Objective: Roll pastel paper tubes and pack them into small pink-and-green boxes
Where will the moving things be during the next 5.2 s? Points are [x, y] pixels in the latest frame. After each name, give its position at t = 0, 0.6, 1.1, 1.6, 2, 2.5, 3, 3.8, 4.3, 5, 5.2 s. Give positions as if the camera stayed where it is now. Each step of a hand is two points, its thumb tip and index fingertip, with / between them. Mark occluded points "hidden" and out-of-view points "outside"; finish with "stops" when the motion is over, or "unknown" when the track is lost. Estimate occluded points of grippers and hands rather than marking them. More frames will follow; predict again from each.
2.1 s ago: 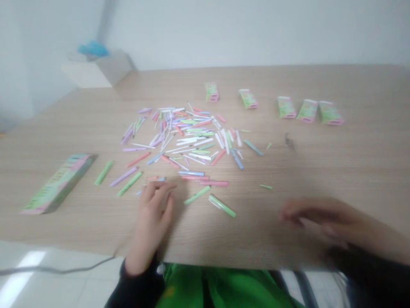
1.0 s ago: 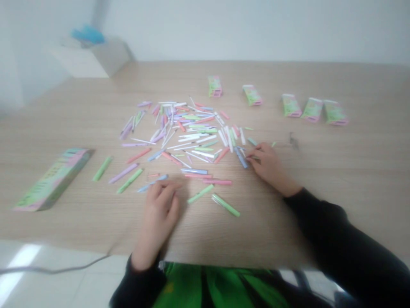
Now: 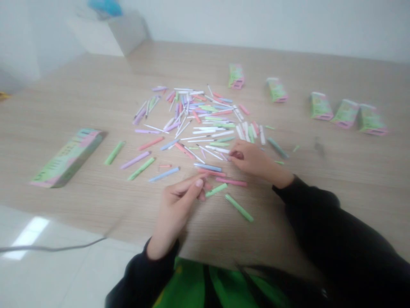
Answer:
small teal pen plunger: hidden hidden hidden hidden [224, 163] [215, 179] [214, 184] [215, 187] [215, 186] [216, 188] [216, 189]
small white pen part: [212, 187] [197, 181] hidden hidden hidden [209, 189] [209, 189] [210, 190] stops
left hand: [201, 181]/[206, 195] [196, 174]/[205, 182] [197, 178]/[205, 179] [200, 186]/[206, 182] [209, 187]/[206, 184] [212, 191]/[212, 188] [213, 192]/[213, 190] [212, 191]/[216, 193] [211, 190]/[214, 193] [213, 192]/[214, 204] [213, 192]/[216, 199]
right hand: [232, 157]/[230, 160] [231, 163]/[228, 163] [232, 158]/[226, 159] [230, 155]/[225, 157] [224, 163]/[221, 165] [217, 175]/[221, 188] [214, 179]/[223, 194] [217, 181]/[221, 196] [220, 181]/[219, 196] [220, 183]/[219, 196] [221, 185]/[219, 197]

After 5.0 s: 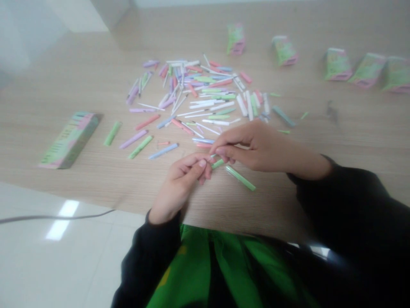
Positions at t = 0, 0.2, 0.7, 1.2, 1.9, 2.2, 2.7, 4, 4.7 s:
teal pen barrel: [283, 115] [283, 115] [283, 115] [283, 115] [283, 115] [283, 115] [283, 115] [287, 108] [294, 167]
small teal pen plunger: [213, 155] [214, 156] [214, 159] [215, 160] [215, 163] [215, 157] [270, 155] [353, 169] outside
small white pen part: [208, 160] [209, 160] [209, 162] [209, 162] [208, 167] hidden hidden hidden outside
left hand: [211, 159]/[213, 172] [211, 160]/[215, 167] [210, 159]/[212, 173] [210, 161]/[215, 171] [208, 163]/[215, 173] [211, 164]/[212, 169] [224, 157]/[235, 174] [288, 101]/[278, 108] [295, 173]/[289, 184]
right hand: [218, 149]/[217, 163] [218, 151]/[218, 164] [218, 154]/[221, 169] [221, 154]/[219, 166] [220, 160]/[217, 166] [214, 163]/[215, 174] [258, 159]/[259, 170] [339, 169]/[330, 175] outside

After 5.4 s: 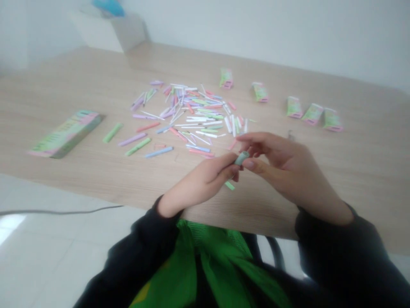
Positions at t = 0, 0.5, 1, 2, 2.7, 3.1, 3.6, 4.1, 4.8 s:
teal pen barrel: [240, 160] [221, 153] [221, 156] [198, 147] [188, 145] [179, 145] [182, 146] [182, 151] [176, 146]
white pen refill: hidden hidden hidden hidden hidden hidden hidden [218, 157] [212, 137]
left hand: [238, 165]/[239, 176] [229, 149]/[232, 167] [231, 152]/[227, 154] [199, 150]/[204, 160] [193, 148]/[196, 158] [184, 148]/[188, 156] [184, 150]/[189, 155] [198, 154]/[195, 166] [197, 147]/[199, 158]
right hand: [240, 162]/[233, 141] [245, 154]/[239, 137] [237, 143]/[226, 137] [261, 135]/[259, 135] [247, 129]/[246, 131] [233, 124]/[232, 125] [229, 122]/[232, 121] [215, 164]/[220, 164] [204, 136]/[202, 146]

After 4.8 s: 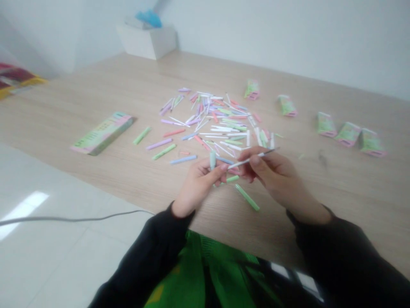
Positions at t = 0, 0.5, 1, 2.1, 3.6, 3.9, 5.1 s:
teal pen barrel: [213, 163] [225, 175] [223, 172] [208, 170] stops
white pen refill: [252, 158] [256, 148] [236, 163] [216, 158] [222, 160] stops
left hand: [231, 164]/[229, 174] [235, 177]/[236, 186] [231, 171]/[228, 182] [215, 160]/[208, 183] [220, 163]/[212, 183] stops
right hand: [247, 157]/[238, 164] [254, 140]/[245, 160] [222, 167]/[212, 170] [250, 122]/[248, 125] [233, 136]/[233, 139] [224, 150]/[224, 153] [242, 134]/[239, 136]

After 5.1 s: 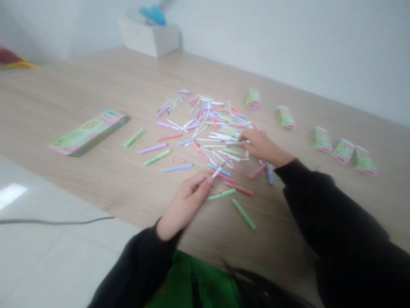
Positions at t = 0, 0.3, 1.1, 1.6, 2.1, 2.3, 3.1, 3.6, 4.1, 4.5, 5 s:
teal pen barrel: [207, 184] [209, 185] [212, 188] [226, 195] [238, 204] [243, 207] [269, 199] [262, 194] stops
teal tapered pen grip: [244, 142] [253, 150] [248, 160] [248, 174] [262, 192] [276, 199] [300, 189] [295, 189] [289, 187] [292, 185] [288, 187]
white pen refill: [217, 172] [219, 174] [223, 178] hidden hidden hidden hidden hidden hidden hidden hidden
left hand: [215, 177]/[207, 197] [218, 178]/[210, 199] [220, 182]/[212, 201] [233, 206]/[243, 201] [235, 209]/[243, 218] [243, 216]/[248, 214] [266, 207]/[267, 206] [265, 196]/[256, 199] [260, 189]/[247, 196] [262, 191]/[247, 190] [263, 191]/[255, 193]
right hand: [241, 144]/[238, 145] [246, 152]/[247, 154] [236, 164]/[240, 167] [230, 186]/[235, 182] [246, 202]/[246, 201] [257, 206]/[260, 204] [291, 198]/[282, 195] [284, 192]/[278, 192] [284, 191]/[270, 188] [283, 188]/[270, 187] [281, 192]/[268, 188]

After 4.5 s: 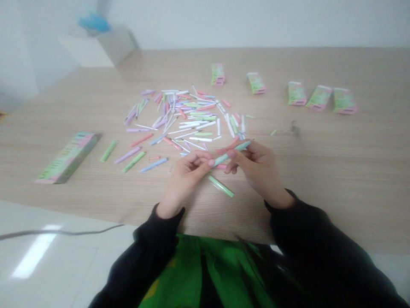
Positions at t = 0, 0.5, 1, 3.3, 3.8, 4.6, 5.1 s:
teal pen barrel: [221, 159] [220, 161] [223, 161] hidden [84, 220] [134, 200] [134, 190]
teal tapered pen grip: [242, 146] [238, 149] [239, 146] hidden [87, 218] [145, 193] [151, 176]
long pink-and-green box: [68, 157] [68, 157] [68, 157] hidden hidden [142, 196] hidden
left hand: [218, 160]/[212, 164] [217, 160]/[218, 164] [219, 162]/[225, 172] unknown

